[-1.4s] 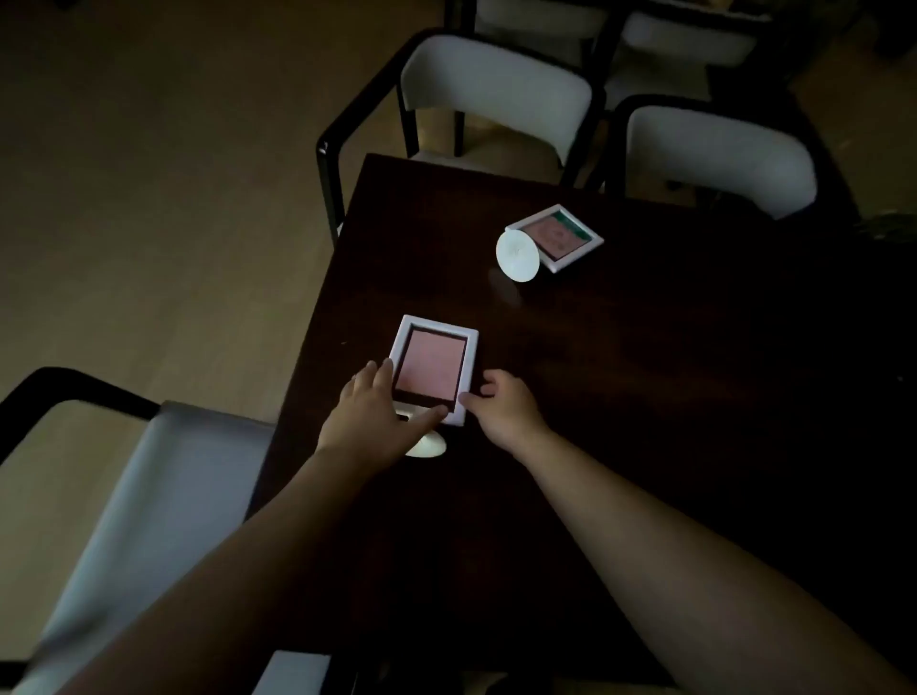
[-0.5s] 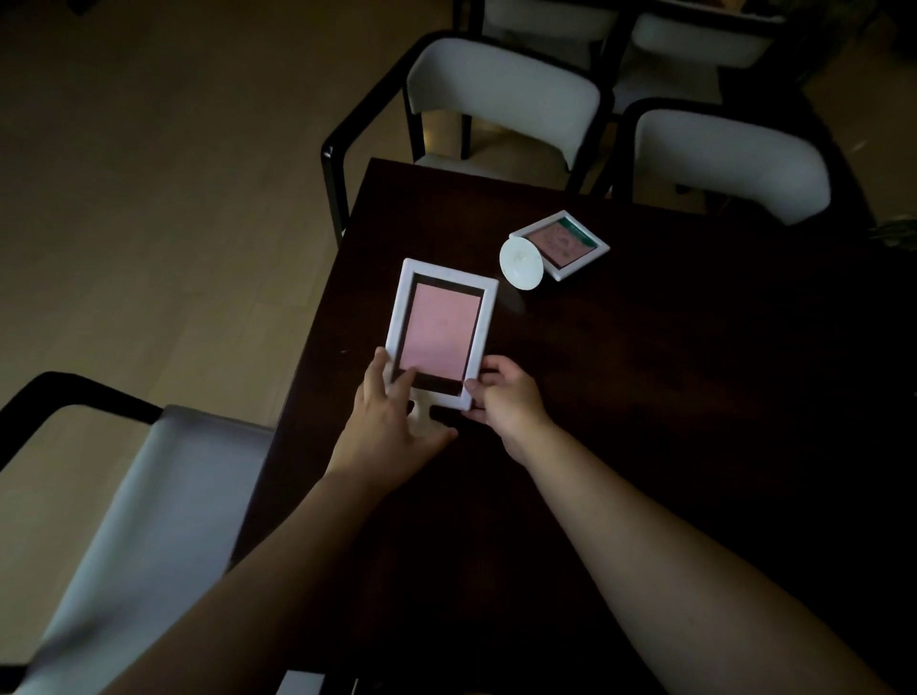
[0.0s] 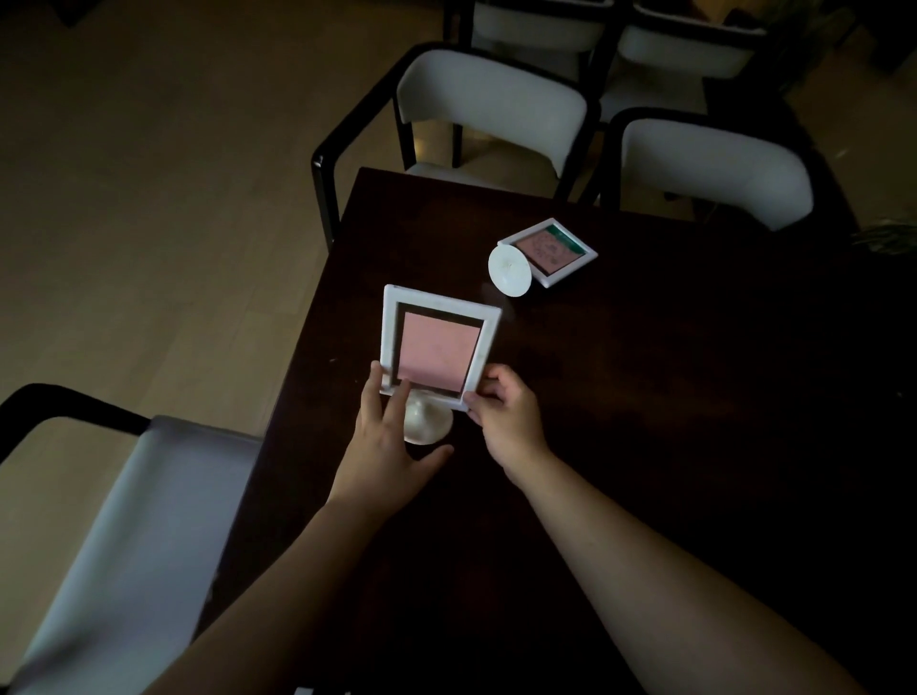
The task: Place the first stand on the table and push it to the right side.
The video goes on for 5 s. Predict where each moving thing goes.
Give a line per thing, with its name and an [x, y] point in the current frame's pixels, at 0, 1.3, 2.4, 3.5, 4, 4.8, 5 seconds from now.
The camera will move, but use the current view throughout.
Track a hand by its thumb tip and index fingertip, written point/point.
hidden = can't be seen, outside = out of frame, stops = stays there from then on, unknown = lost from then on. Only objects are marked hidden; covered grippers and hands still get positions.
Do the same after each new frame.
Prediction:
white stand with pink card: [436, 355] [439, 387] [443, 377] [615, 437] [740, 476] [856, 462] [881, 452]
left hand: [454, 452]/[406, 375] [408, 418]/[415, 403] [434, 485]/[420, 414] [557, 534]/[553, 460] [649, 562]/[641, 487] [744, 548]/[737, 484] [764, 539]/[759, 476]
right hand: [466, 398]/[470, 377] [487, 430]/[481, 412] [459, 482]/[448, 417] [577, 532]/[572, 464] [661, 559]/[657, 492] [759, 551]/[752, 488] [775, 534]/[771, 479]

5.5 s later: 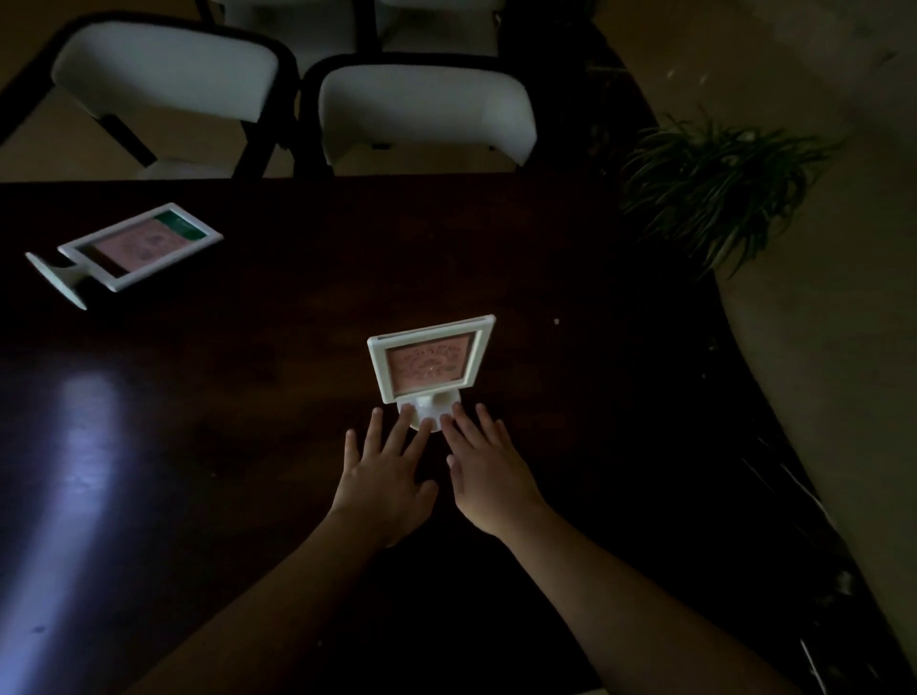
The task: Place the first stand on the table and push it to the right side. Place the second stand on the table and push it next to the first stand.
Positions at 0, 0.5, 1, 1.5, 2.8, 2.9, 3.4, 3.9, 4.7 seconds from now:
white stand with pink card: [431, 368] [543, 312] [624, 306] [668, 298] [613, 331] stops
white stand with pink and green card: [136, 248] [136, 248] [136, 248] [136, 248] [136, 248] [136, 248] [136, 248] [136, 248] [160, 249]
left hand: [438, 474]/[431, 410] [521, 421]/[512, 368] [592, 412]/[579, 361] [632, 402]/[614, 355] [195, 556]/[145, 444] [94, 588]/[31, 463] outside outside [69, 301]/[41, 233]
right hand: [451, 453]/[449, 409] [530, 406]/[527, 367] [596, 398]/[592, 363] [630, 388]/[627, 354] [315, 499]/[343, 424] [231, 520]/[267, 433] [66, 403]/[96, 311] [92, 295]/[133, 243] [143, 226]/[177, 205]

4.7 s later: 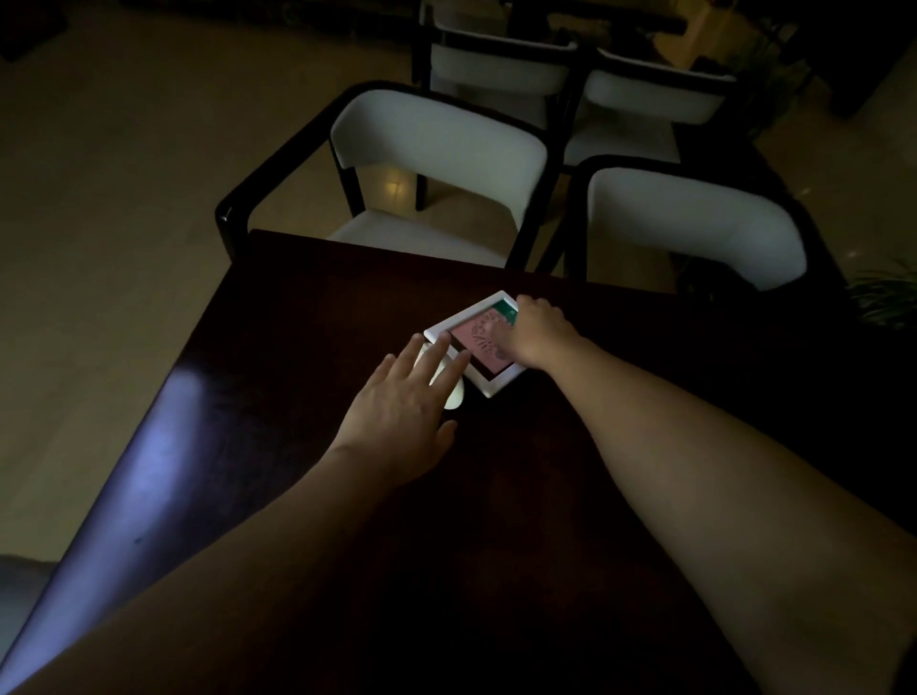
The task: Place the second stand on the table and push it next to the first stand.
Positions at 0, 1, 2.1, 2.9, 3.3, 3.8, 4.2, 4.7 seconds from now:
white stand with pink and green card: [484, 345] [457, 332] [426, 411] [446, 398] [465, 420] [549, 478] [645, 538] [772, 603]
left hand: [460, 419]/[462, 341] [439, 510]/[428, 422] [420, 555]/[401, 479] [395, 547]/[398, 465] [405, 574]/[411, 489] [505, 648]/[504, 551] outside/[633, 624] outside
right hand: [493, 325]/[517, 304] [475, 255]/[475, 257] [456, 416]/[454, 365] [418, 538]/[431, 477] [429, 563]/[443, 501] [526, 634]/[536, 563] outside/[658, 632] outside

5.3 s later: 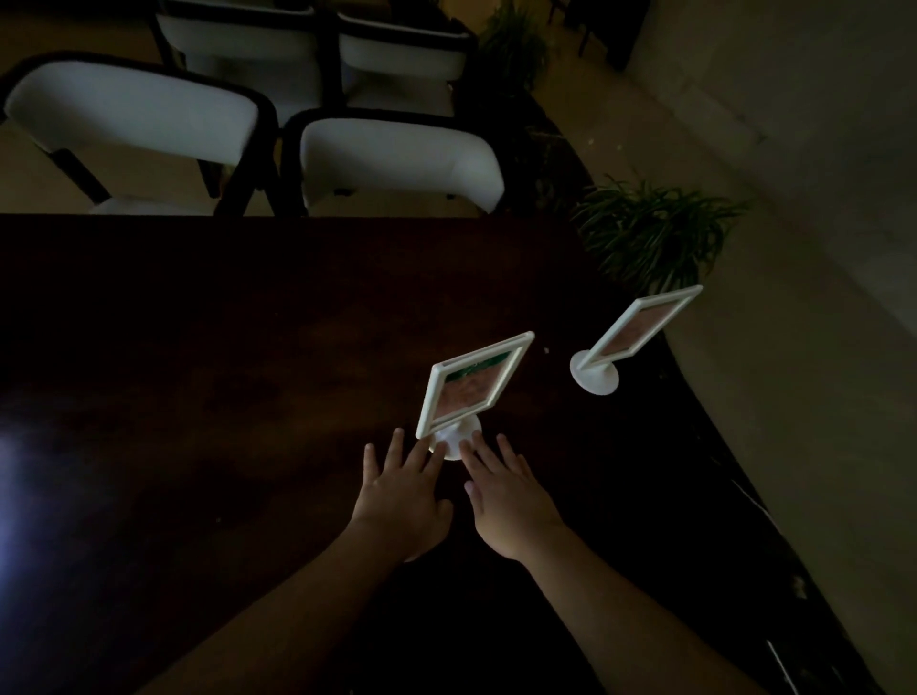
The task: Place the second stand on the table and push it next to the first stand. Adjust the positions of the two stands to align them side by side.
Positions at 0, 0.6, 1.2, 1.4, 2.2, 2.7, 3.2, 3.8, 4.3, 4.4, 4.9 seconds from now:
white stand with pink card: [635, 332] [635, 332] [635, 332] [635, 332] [635, 332] [618, 338] [617, 338] stops
white stand with pink and green card: [468, 391] [513, 361] [542, 347] [545, 348] [609, 335] [605, 337] [589, 339] stops
left hand: [452, 493]/[443, 434] [528, 453]/[503, 404] [562, 431]/[533, 390] [563, 433]/[535, 390] [555, 278]/[541, 265] [616, 308]/[613, 273] [578, 308]/[598, 289] [577, 306]/[597, 291] [582, 307]/[598, 291] [580, 309]/[597, 293] [579, 310]/[587, 284]
right hand: [470, 478]/[467, 436] [535, 439]/[520, 403] [559, 423]/[547, 389] [562, 425]/[550, 391] [680, 298]/[667, 273] [663, 307]/[643, 273] [667, 299]/[649, 299] stops

